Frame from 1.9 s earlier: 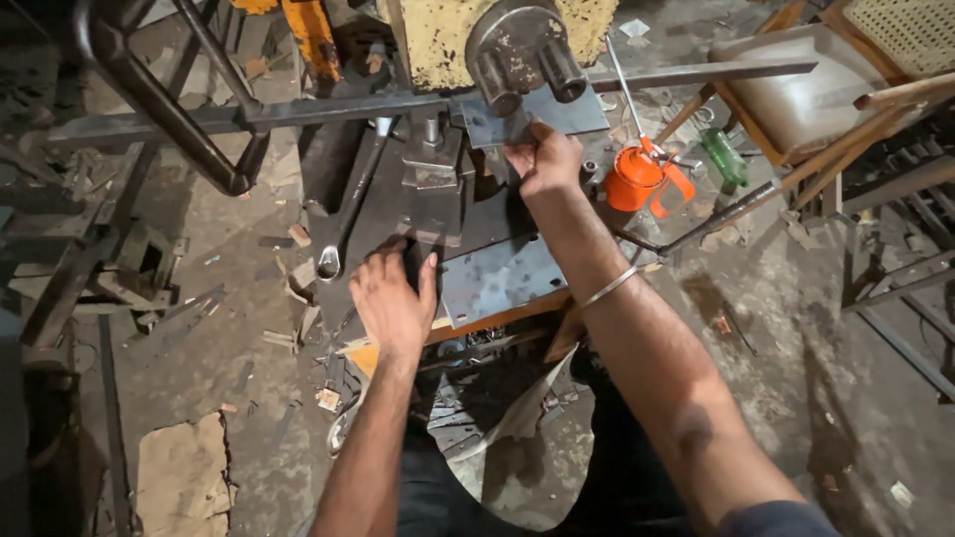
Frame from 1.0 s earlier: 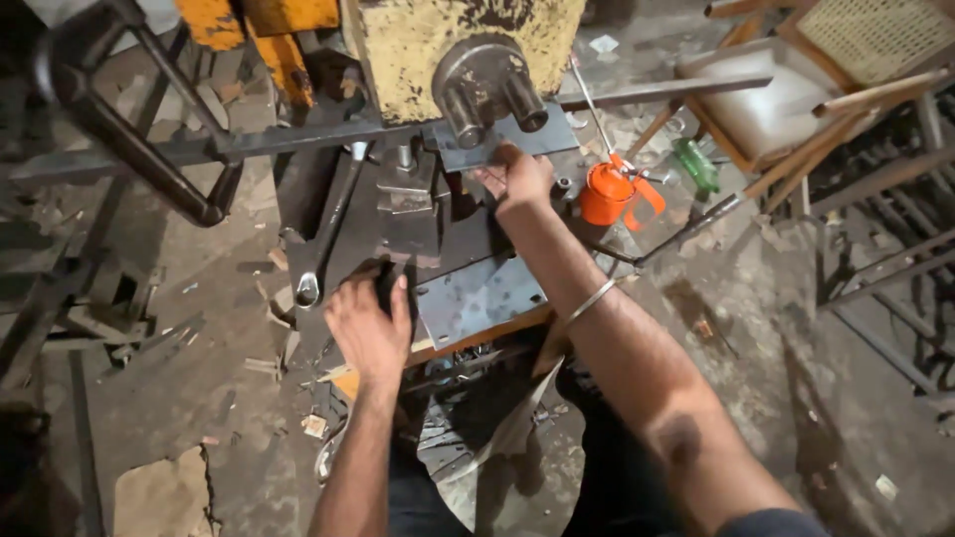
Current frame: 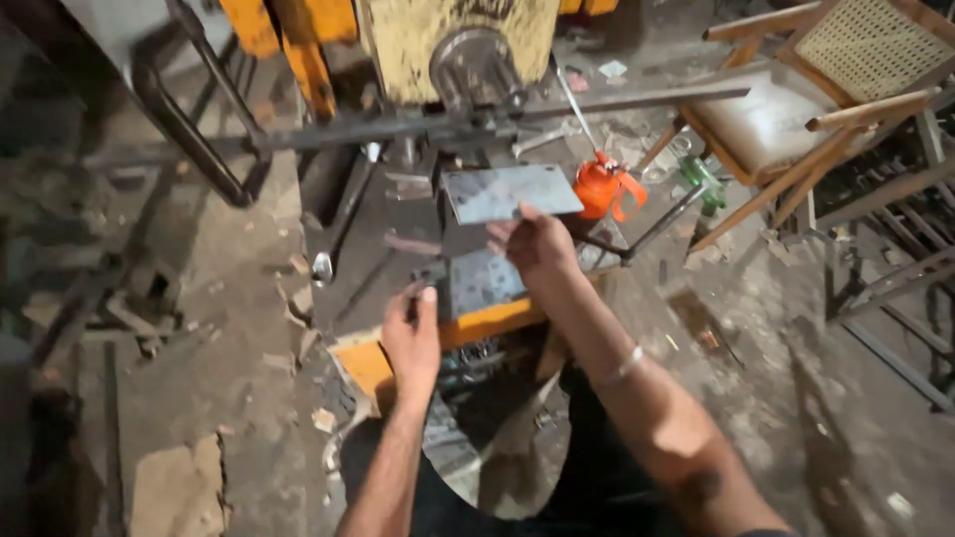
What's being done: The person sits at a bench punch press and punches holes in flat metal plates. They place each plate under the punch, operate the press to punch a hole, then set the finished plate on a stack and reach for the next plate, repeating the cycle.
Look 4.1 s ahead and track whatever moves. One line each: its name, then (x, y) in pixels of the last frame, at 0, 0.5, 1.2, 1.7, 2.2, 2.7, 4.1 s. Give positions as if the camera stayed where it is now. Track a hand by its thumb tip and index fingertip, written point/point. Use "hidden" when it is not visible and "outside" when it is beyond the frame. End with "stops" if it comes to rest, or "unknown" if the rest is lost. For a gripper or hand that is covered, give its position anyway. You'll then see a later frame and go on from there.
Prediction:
grey metal plate with corner holes: (510, 194) (511, 350) (497, 364) (490, 354) (505, 352) (507, 354) (499, 369)
left hand: (430, 293)/(422, 286) (477, 386)/(473, 363) (471, 407)/(468, 388) (464, 400)/(461, 384) (460, 386)/(453, 371) (470, 387)/(470, 371) (431, 390)/(446, 376)
right hand: (526, 208)/(510, 212) (561, 348)/(519, 331) (552, 368)/(503, 347) (543, 361)/(520, 369) (552, 363)/(514, 353) (552, 359)/(540, 372) (523, 353)/(513, 320)

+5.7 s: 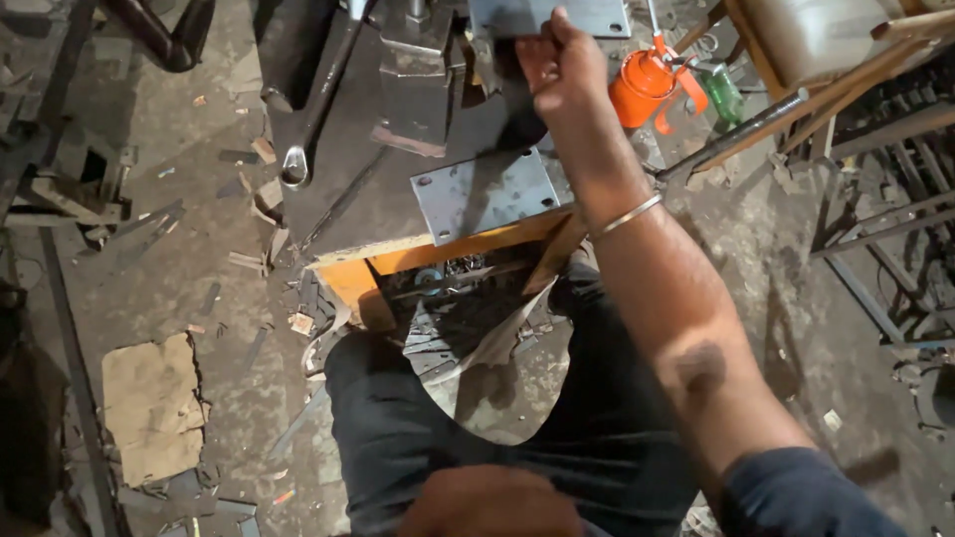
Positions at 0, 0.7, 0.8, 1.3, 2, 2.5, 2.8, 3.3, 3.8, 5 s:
grey metal plate with corner holes: (546, 12) (551, 18) (551, 17) (564, 8) (555, 13) (557, 8) (554, 7) (565, 164) (616, 162) (542, 14)
right hand: (560, 9)/(554, 28) (555, 20)/(554, 40) (554, 22)/(550, 38) (565, 13)/(559, 30) (561, 18)/(553, 34) (560, 11)/(552, 27) (561, 17)/(550, 30) (589, 168)/(585, 181) (622, 204)/(625, 178) (542, 19)/(537, 21)

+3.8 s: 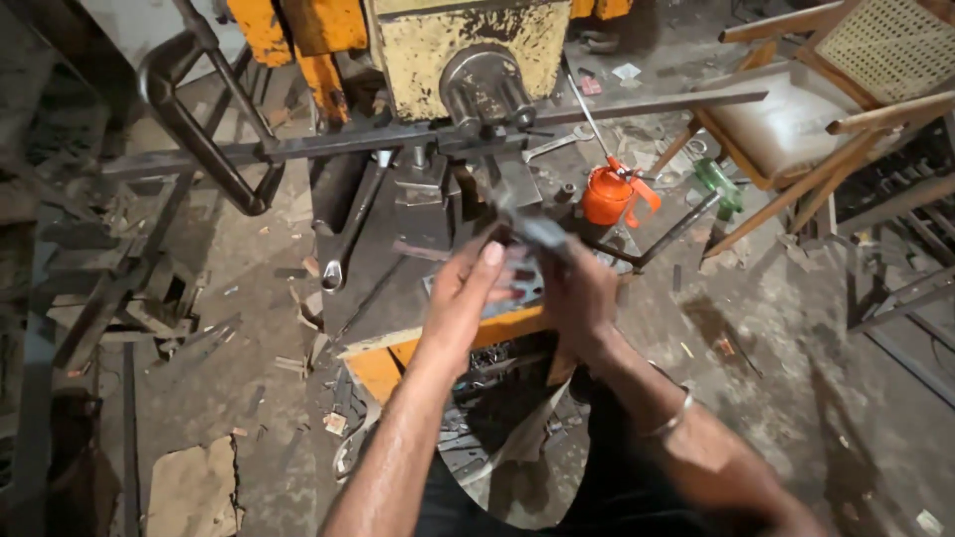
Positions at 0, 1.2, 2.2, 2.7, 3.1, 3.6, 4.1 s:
grey metal plate with corner holes: (530, 227) (499, 133) (505, 131) (502, 134) (498, 130) (506, 278) (487, 291)
grey metal plate with corner holes: (507, 286) (507, 286) (507, 286) (507, 286) (507, 286) (507, 286) (479, 289)
left hand: (490, 245)/(500, 250) (402, 248)/(374, 236) (401, 255)/(379, 254) (399, 257)/(378, 253) (398, 256)/(376, 256) (384, 256)/(375, 257) (456, 336)/(458, 294)
right hand: (546, 257)/(544, 238) (499, 135)/(496, 137) (500, 136)/(491, 142) (497, 137)/(497, 148) (498, 137)/(497, 144) (512, 288)/(514, 295) (496, 325)/(489, 337)

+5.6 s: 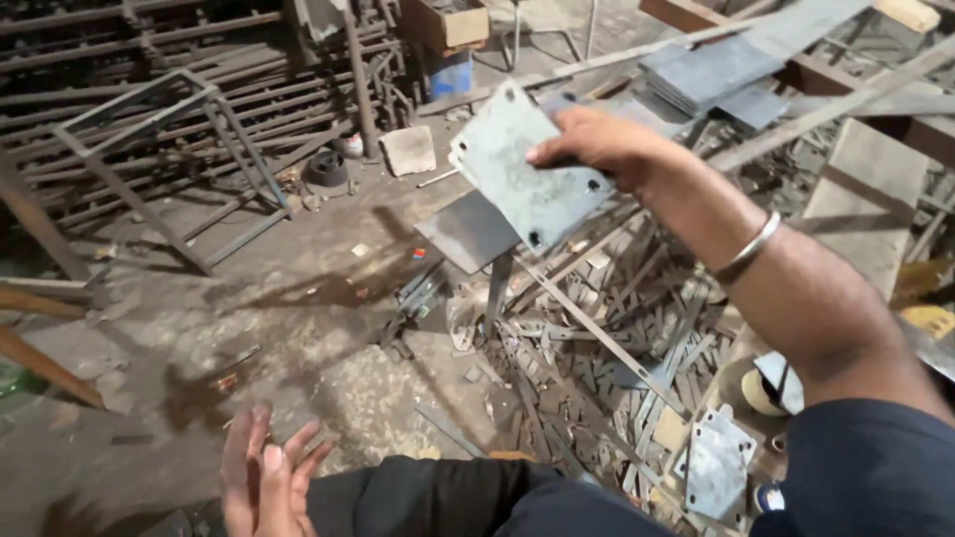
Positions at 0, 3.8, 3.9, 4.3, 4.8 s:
left hand: (272, 456)/(239, 416) outside/(253, 453) (268, 522)/(300, 457) outside outside

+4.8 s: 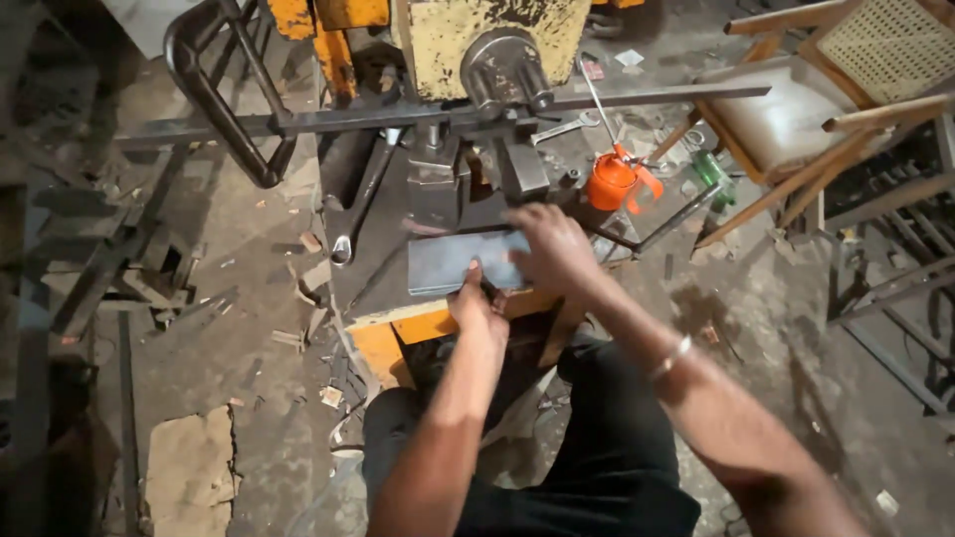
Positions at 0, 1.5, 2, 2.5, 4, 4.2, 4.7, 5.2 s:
blank grey metal plate: (472, 261) (501, 238) (551, 167) (547, 127) (552, 120) (546, 119) stops
stack of blank metal plates: (472, 265) (500, 248) stops
left hand: (475, 263)/(468, 263) (484, 341)/(496, 345) (461, 187)/(468, 201) (441, 226)/(419, 212) (431, 221)/(420, 216) (427, 220)/(414, 217) (429, 218)/(410, 220) (428, 219)/(412, 225)
right hand: (507, 260)/(505, 219) (521, 288)/(526, 235) (567, 173)/(564, 169) (558, 135)/(552, 135) (557, 124)/(549, 121) (552, 123)/(545, 123) stops

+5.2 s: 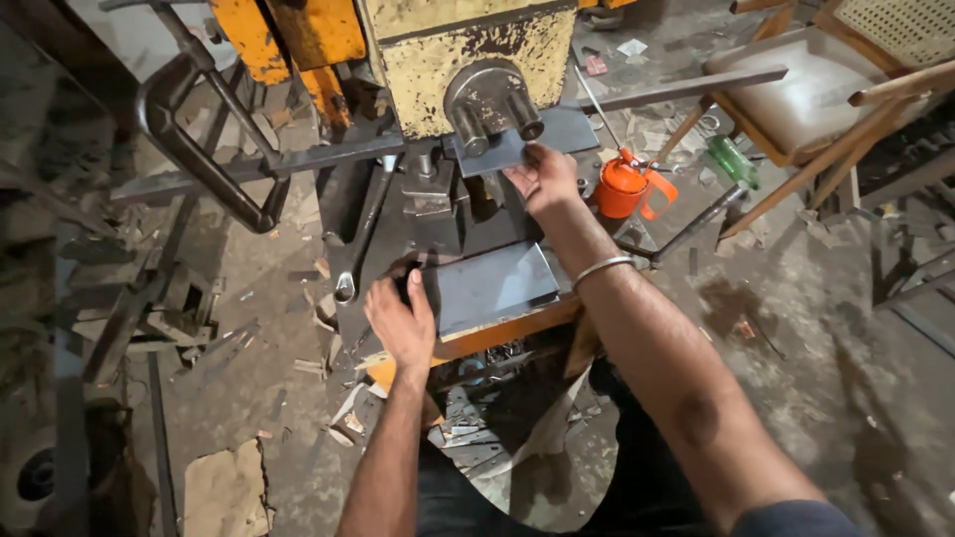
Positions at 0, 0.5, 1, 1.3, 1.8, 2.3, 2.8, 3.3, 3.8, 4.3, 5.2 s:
blank grey metal plate: (524, 142) (534, 165) (506, 305) (575, 234) (532, 160) (520, 143) (534, 145) (527, 140) (523, 141) (521, 138) (549, 255)
left hand: (415, 274)/(400, 280) (407, 287)/(404, 288) (479, 326)/(489, 315) (483, 291)/(489, 269) (445, 280)/(406, 255) (444, 278)/(410, 257) (437, 281)/(410, 265) (428, 276)/(403, 262) (427, 273)/(402, 263) (428, 276)/(402, 267) (500, 316)/(478, 272)
right hand: (532, 144)/(523, 147) (546, 177)/(544, 183) (563, 333)/(577, 316) (579, 275)/(578, 263) (534, 171)/(542, 176) (526, 150)/(524, 157) (539, 158)/(535, 157) (530, 149)/(527, 154) (527, 146)/(525, 154) (526, 143)/(522, 151) (565, 254)/(572, 255)

